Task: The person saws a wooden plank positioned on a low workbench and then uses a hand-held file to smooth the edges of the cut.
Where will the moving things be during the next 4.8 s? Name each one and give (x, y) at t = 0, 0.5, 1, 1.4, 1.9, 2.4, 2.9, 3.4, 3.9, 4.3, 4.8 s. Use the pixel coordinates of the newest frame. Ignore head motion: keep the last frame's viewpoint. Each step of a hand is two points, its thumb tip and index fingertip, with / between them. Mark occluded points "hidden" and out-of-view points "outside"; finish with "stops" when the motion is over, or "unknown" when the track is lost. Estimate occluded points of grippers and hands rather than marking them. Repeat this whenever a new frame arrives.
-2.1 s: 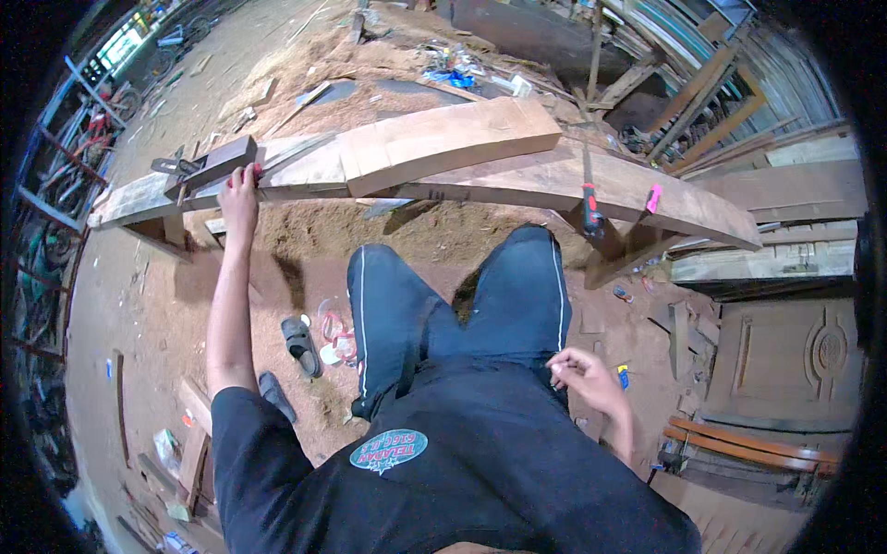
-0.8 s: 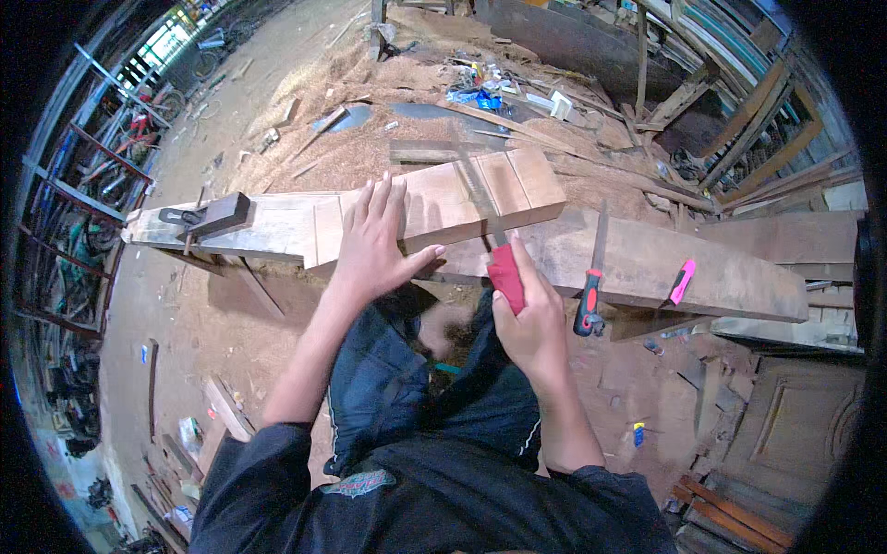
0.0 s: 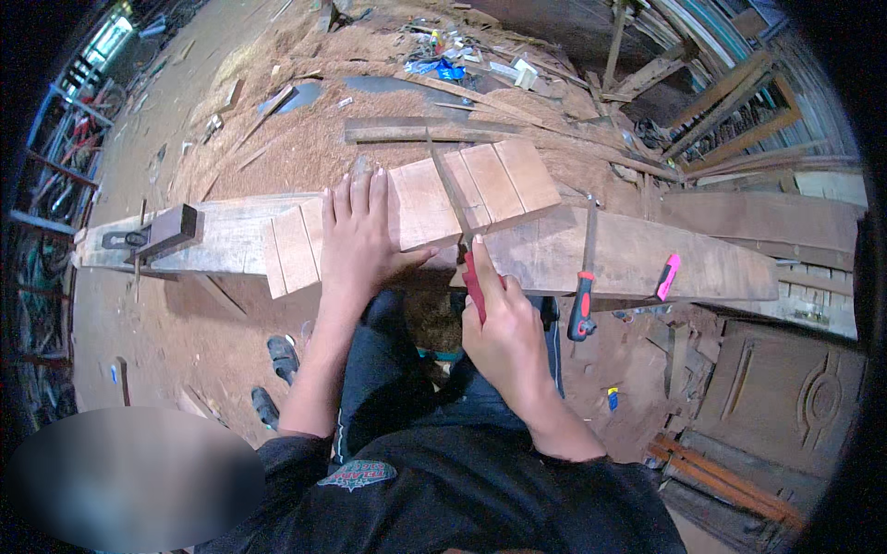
red-handled hand saw: (462, 226) (473, 250) (471, 236) (486, 271) (464, 280) (448, 262) (455, 272) (452, 265) (454, 243) (480, 307) (473, 305)
curved wooden plank with grooves: (413, 209) (414, 214) (420, 217) (417, 219) (403, 222) (400, 224) (402, 225) (408, 231) (405, 213) (406, 214) (399, 217)
left hand: (428, 247)/(378, 172) (437, 247)/(382, 174) (439, 246)/(392, 168) (433, 251)/(392, 176) (414, 266)/(370, 189) (411, 269)/(367, 190) (412, 267)/(371, 188) (413, 276)/(376, 192) (418, 256)/(377, 179) stops
right hand: (472, 297)/(484, 235) (484, 332)/(488, 272) (485, 315)/(486, 247) (496, 359)/(507, 292) (474, 360)/(486, 295) (455, 339)/(465, 275) (457, 353)/(471, 290) (457, 341)/(466, 277) (457, 319)/(475, 257) (491, 392)/(498, 331) (483, 385)/(491, 326)

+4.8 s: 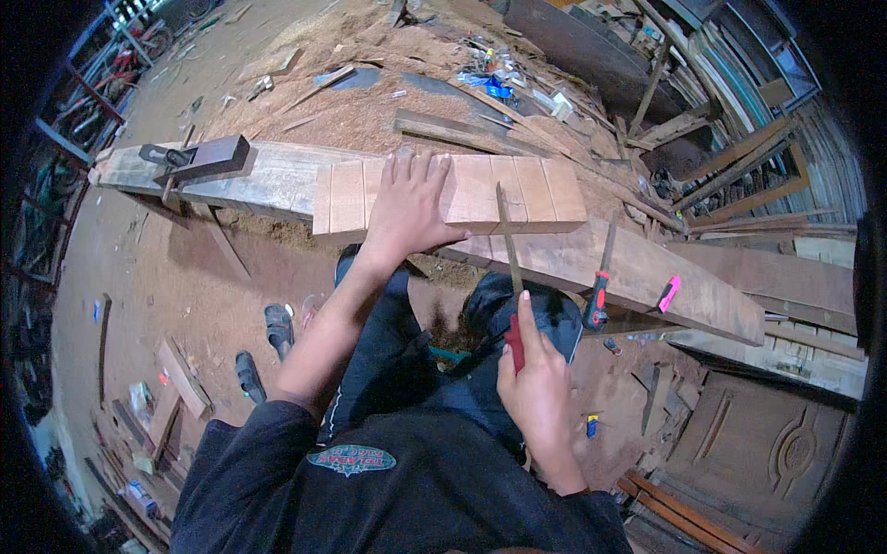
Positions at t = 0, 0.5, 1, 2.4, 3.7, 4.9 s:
red-handled hand saw: (514, 271) (521, 261) (515, 255) (504, 197) (505, 203) (512, 241)
right hand: (509, 349)/(528, 292) (520, 333)/(536, 279) (511, 328)/(529, 270) (500, 270)/(515, 215) (502, 268)/(517, 214) (509, 317)/(526, 257)

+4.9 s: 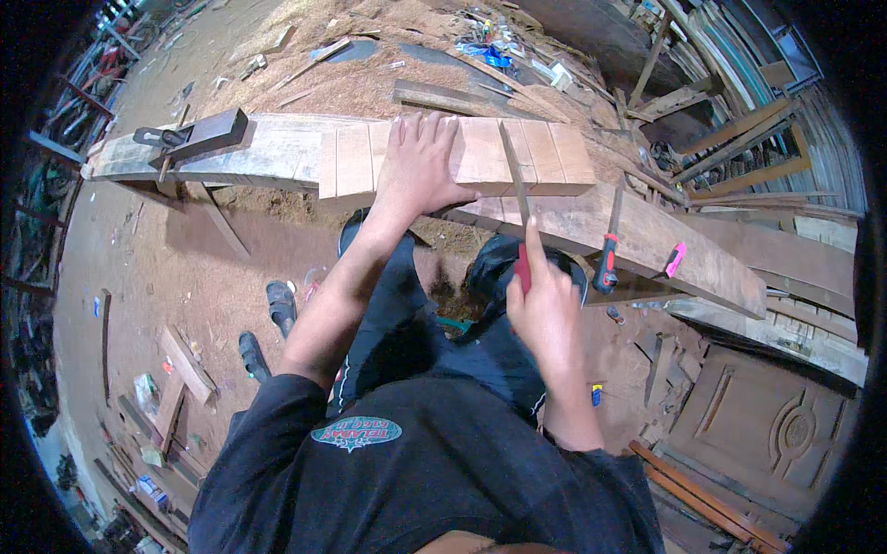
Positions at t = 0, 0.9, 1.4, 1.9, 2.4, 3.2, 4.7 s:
red-handled hand saw: (523, 202) (518, 166) (517, 179) (514, 197) (514, 179) (520, 208) (529, 205)
right hand: (521, 279)/(537, 218) (512, 229)/(526, 180) (511, 253)/(528, 196) (506, 278)/(524, 217) (502, 253)/(520, 198) (515, 278)/(534, 220) (525, 270)/(542, 219)

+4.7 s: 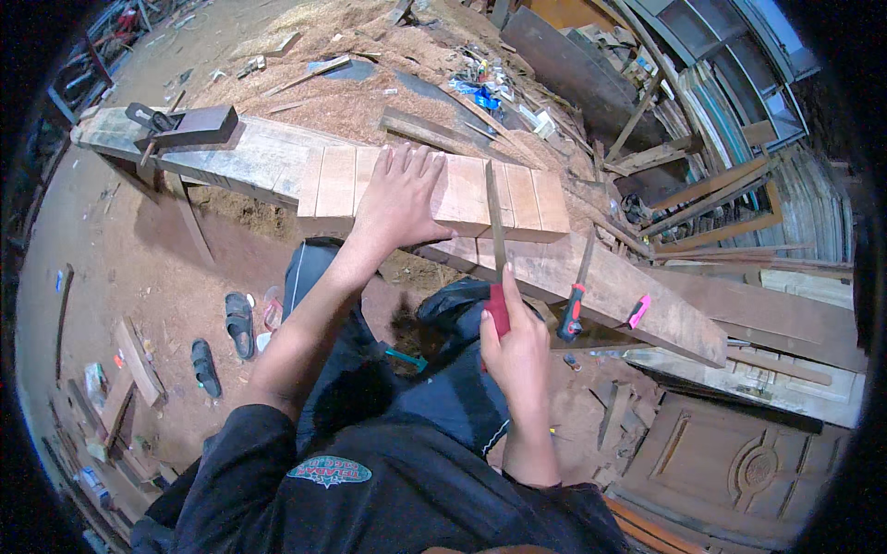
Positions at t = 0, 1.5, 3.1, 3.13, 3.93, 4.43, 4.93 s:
red-handled hand saw: (499, 249) (496, 202) (496, 202) (494, 199) (493, 236) (491, 214) (490, 199)
right hand: (489, 313)/(510, 264) (492, 251)/(507, 205) (491, 255)/(507, 210) (490, 255)/(506, 209) (485, 298)/(501, 244) (486, 272)/(506, 220) (488, 255)/(503, 205)

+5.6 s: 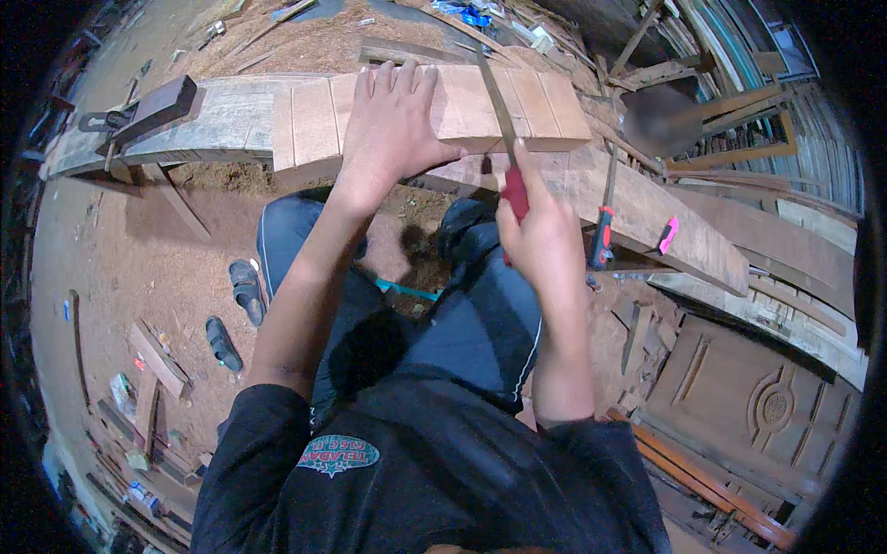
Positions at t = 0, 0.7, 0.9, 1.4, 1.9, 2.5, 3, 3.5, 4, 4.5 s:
red-handled hand saw: (509, 136) (517, 161) (514, 139) (521, 173) (519, 178) (516, 176) (511, 145) (507, 205) (520, 208) (518, 215)
left hand: (458, 147)/(431, 62) (456, 149)/(431, 65) (458, 149)/(431, 65) (457, 149)/(428, 65) (456, 146)/(428, 64) (457, 146)/(425, 64) (454, 145)/(425, 61) (575, 400)/(588, 378) (624, 532)/(639, 526) (625, 548)/(640, 544)
right hand: (510, 205)/(524, 144) (517, 232)/(533, 165) (515, 209)/(530, 142) (518, 250)/(535, 177) (514, 254)/(532, 186) (515, 252)/(530, 186) (510, 219)/(526, 155) (503, 271)/(527, 215) (506, 274)/(536, 219) (505, 278)/(535, 221)

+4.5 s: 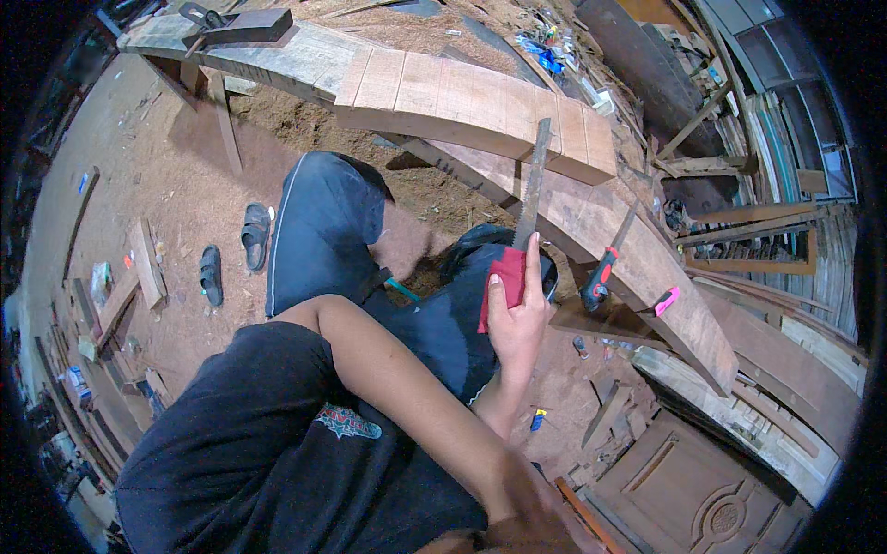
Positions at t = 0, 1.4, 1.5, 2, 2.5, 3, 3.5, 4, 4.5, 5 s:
red-handled hand saw: (527, 223) (531, 226) (533, 228) (542, 190) (541, 186) (554, 221) (540, 173) (540, 167) (529, 199) (533, 192)
curved wooden plank with grooves: (481, 111) (481, 111) (481, 111) (481, 111) (503, 114) (477, 122) (481, 143) (494, 137) (484, 138) (478, 150)
left hand: outside outside outside (559, 534)/(591, 524) (463, 139)/(453, 78) (451, 145)/(485, 76) (456, 168)/(488, 91) (475, 172)/(500, 93) stops
right hand: (497, 278)/(541, 233) (502, 286)/(546, 250) (506, 288)/(546, 256) (524, 254)/(561, 229) (523, 250)/(557, 211) (539, 295)/(577, 252) (513, 240)/(560, 195) (510, 230)/(553, 186) (495, 269)/(540, 218) (499, 262)/(544, 214)

